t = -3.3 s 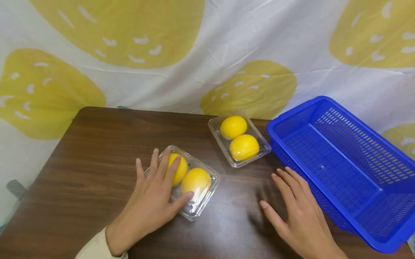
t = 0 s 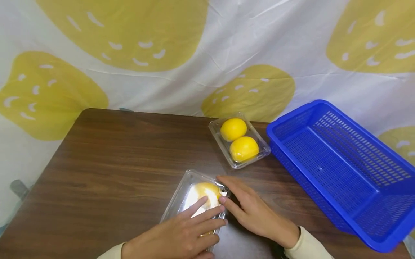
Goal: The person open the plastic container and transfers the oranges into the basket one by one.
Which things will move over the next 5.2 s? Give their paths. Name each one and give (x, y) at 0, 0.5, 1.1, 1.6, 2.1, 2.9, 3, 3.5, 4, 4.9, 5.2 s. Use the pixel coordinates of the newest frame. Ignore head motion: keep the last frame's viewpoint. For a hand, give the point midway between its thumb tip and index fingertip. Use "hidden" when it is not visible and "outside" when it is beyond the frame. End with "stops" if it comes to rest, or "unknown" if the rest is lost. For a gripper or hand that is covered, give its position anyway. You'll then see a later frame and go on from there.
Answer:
clear plastic clamshell container: (195, 209) (194, 203) (197, 196) (199, 194) (200, 193) (198, 193) (199, 194) (198, 193) (200, 192) (203, 193) (203, 194)
orange: hidden (192, 224) hidden hidden hidden (183, 194) (183, 194) (183, 194) (185, 193) stops
left hand: (216, 239) (214, 217) (211, 207) (211, 204) (214, 203) (228, 204) (229, 204) (233, 204) (235, 205) (239, 202) (239, 201)
right hand: (220, 185) (224, 187) (231, 192) (234, 197) (232, 204) (233, 204) (233, 204) (233, 204) (234, 205) (236, 210) (237, 211)

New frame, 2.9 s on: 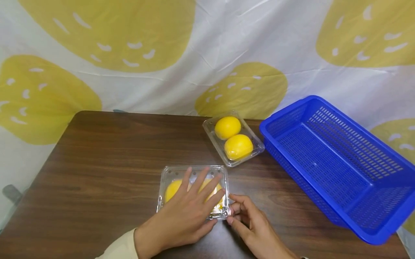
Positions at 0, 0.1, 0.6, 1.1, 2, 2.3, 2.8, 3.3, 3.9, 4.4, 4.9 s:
clear plastic clamshell container: (193, 193) (193, 193) (193, 193) (195, 192) (198, 193) (198, 193) (200, 193) stops
orange: (177, 194) (177, 194) (178, 194) (180, 193) (182, 193) (182, 193) (184, 194) (184, 194) (187, 197) stops
left hand: (223, 203) (224, 202) (228, 202) (230, 204) (234, 200) (234, 199) (235, 199) (234, 200) (224, 202) (214, 202) (205, 202)
right hand: (228, 202) (228, 202) (229, 202) (229, 203) (232, 209) stops

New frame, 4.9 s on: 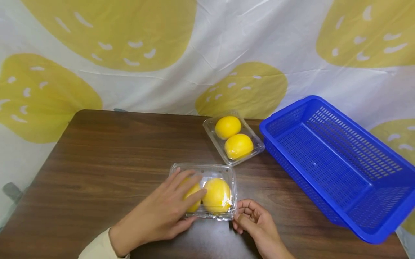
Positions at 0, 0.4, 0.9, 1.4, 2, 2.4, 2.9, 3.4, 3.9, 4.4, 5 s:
left hand: (205, 201) (198, 200) (192, 199) (189, 197) stops
right hand: (234, 208) (234, 208) (235, 207) (236, 207) (239, 206) (234, 211) (220, 215) (201, 217) (191, 214) (187, 212) (188, 210)

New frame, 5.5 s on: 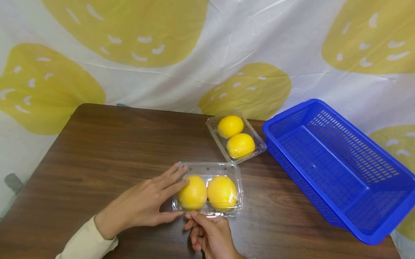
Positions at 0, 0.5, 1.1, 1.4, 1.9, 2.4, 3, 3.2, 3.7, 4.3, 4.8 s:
left hand: (189, 193) (189, 193) (191, 191) (188, 183) (185, 172) (183, 162) (182, 154) (183, 151) (185, 146) (182, 155) (176, 168)
right hand: (191, 210) (193, 211) (194, 210) (194, 211) (193, 213) (192, 216) stops

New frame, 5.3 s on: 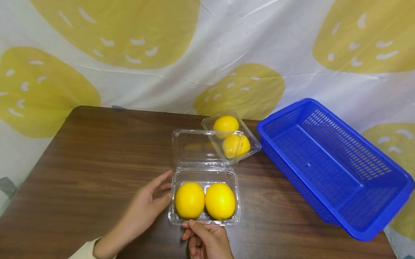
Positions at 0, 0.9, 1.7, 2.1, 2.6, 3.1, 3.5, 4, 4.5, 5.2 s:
left hand: (176, 180) (180, 187) (183, 193) stops
right hand: (188, 218) (188, 219) (188, 228) (193, 218) (195, 211) (196, 204) (195, 199) (195, 195) stops

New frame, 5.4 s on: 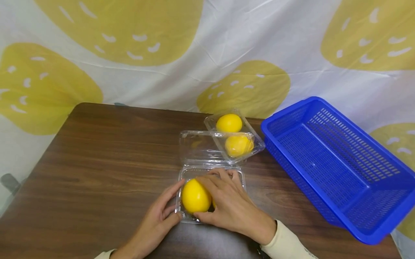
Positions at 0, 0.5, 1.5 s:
orange: (196, 196) (196, 197) (215, 193)
right hand: (198, 194) (198, 194) (217, 190)

